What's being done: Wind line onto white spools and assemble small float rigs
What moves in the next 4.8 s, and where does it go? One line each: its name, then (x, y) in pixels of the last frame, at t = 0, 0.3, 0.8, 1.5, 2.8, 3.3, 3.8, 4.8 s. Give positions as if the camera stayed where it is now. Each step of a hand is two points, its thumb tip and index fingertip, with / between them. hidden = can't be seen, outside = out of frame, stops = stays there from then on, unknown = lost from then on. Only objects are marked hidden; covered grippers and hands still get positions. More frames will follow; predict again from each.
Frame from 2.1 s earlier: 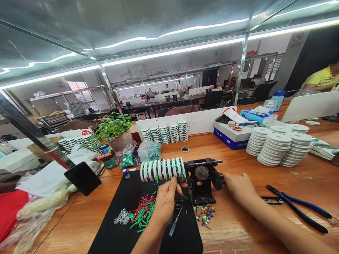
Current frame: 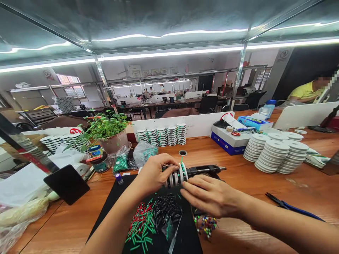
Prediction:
left hand: (177, 167)/(180, 169) (177, 168)/(179, 170) (179, 164)/(179, 167) (181, 165)/(180, 168) (184, 169)/(182, 167) (185, 165)/(184, 166) (183, 163)/(181, 166) (182, 164)/(181, 166)
right hand: (196, 200)/(185, 195) (187, 174)/(183, 174) (182, 169)/(184, 172) (184, 166)/(187, 170) (193, 167)/(195, 170) (216, 222)/(212, 226) (220, 217)/(218, 222) (184, 180)/(184, 182)

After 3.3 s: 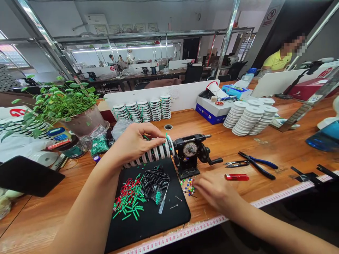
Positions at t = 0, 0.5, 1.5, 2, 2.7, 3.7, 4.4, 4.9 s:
row of white spools on spindle: (149, 153) (148, 153) (144, 155) stops
right hand: (197, 185)/(194, 188) (200, 179)/(199, 183) (167, 156)/(167, 157) (166, 158)/(165, 160) (165, 159)/(165, 160) (161, 153)/(169, 155) (162, 158)/(170, 157) (166, 156)/(168, 159)

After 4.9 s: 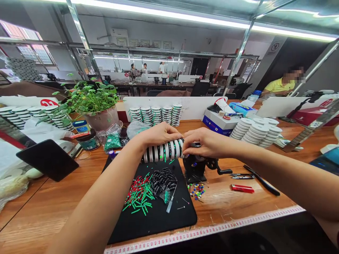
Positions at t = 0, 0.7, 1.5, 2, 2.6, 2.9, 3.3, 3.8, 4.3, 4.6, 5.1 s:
row of white spools on spindle: (163, 152) (164, 150) (172, 149) (167, 149) (166, 149) (165, 149) (165, 150) (166, 150) (165, 150) (167, 148) (167, 148)
red-headed pin: hidden hidden hidden (206, 186) (187, 142) (184, 141) (183, 143) (184, 142) (184, 144) stops
left hand: (183, 137)/(182, 144) (187, 137)/(183, 143) (186, 140)/(188, 142) (185, 139)/(187, 140) (184, 138)/(184, 140) (184, 139)/(185, 141) (184, 139)/(185, 141) (184, 139)/(185, 140) (185, 138)/(186, 140) (187, 138)/(186, 140) (173, 147)/(178, 145)
right hand: (183, 153)/(185, 156) (185, 153)/(186, 150) (212, 186)/(210, 190) (209, 186)/(208, 190) (191, 142)/(191, 147) (189, 140)/(189, 144) (185, 142)/(187, 147) (186, 143)/(190, 149) (187, 148)/(191, 151) (187, 148)/(190, 146) (187, 150)/(189, 144)

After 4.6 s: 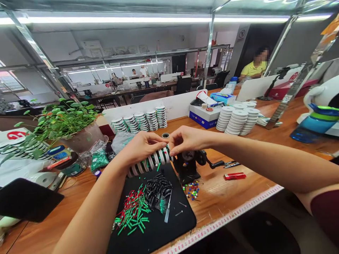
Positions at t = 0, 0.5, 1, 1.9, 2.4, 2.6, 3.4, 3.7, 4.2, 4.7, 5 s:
left hand: (167, 145)/(169, 146) (154, 159)/(160, 155) (150, 148)/(156, 147) (159, 161)/(164, 155) (153, 146)/(155, 149) (153, 145)/(156, 149) (162, 152)/(162, 154) (160, 149)/(160, 151) (159, 149)/(160, 152) (156, 147)/(159, 151) (152, 139)/(160, 153)
right hand: (168, 156)/(172, 152) (169, 159)/(171, 150) (176, 155)/(176, 156) (164, 164)/(157, 152) (167, 167)/(164, 167) (166, 169)/(159, 170) (193, 196)/(193, 199) (209, 186)/(209, 188) (206, 181)/(206, 184) (179, 159)/(179, 159) (159, 152)/(162, 155)

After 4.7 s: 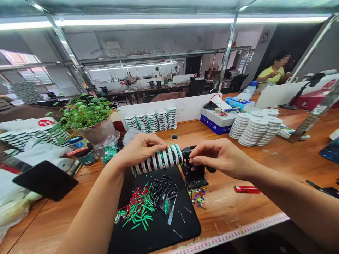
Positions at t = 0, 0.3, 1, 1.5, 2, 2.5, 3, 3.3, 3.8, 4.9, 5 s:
left hand: (167, 146)/(169, 151) (165, 138)/(170, 153) (163, 138)/(170, 153) (166, 137)/(171, 150) (166, 137)/(171, 145) (163, 136)/(167, 149) (164, 134)/(168, 148) (165, 134)/(168, 146) (165, 135)/(167, 146) (129, 166)/(136, 173) (130, 164)/(137, 171)
right hand: (191, 161)/(190, 162) (170, 152)/(172, 155) (168, 153)/(172, 156) (169, 154)/(171, 157) (170, 155)/(171, 156) (168, 160)/(170, 157) (206, 166)/(205, 169) (214, 190)/(212, 192) (205, 178)/(202, 182) (179, 164)/(165, 151) (179, 164)/(165, 152)

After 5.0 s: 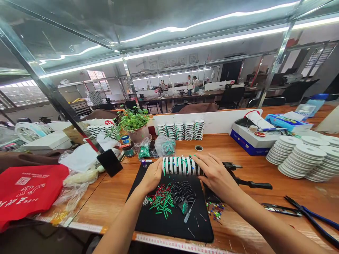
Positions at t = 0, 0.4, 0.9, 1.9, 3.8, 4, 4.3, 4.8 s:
row of white spools on spindle: (181, 166) (182, 170) (184, 171) stops
left hand: (163, 161)/(167, 168) (163, 163)/(167, 170) (163, 164)/(166, 172) (164, 161)/(162, 174) (164, 162)/(164, 172) (164, 164)/(164, 171) (164, 161)/(163, 172) (152, 169)/(150, 173)
right hand: (201, 172)/(191, 158) (201, 173)/(192, 161) (203, 177)/(193, 162) (205, 178)/(195, 165) unknown

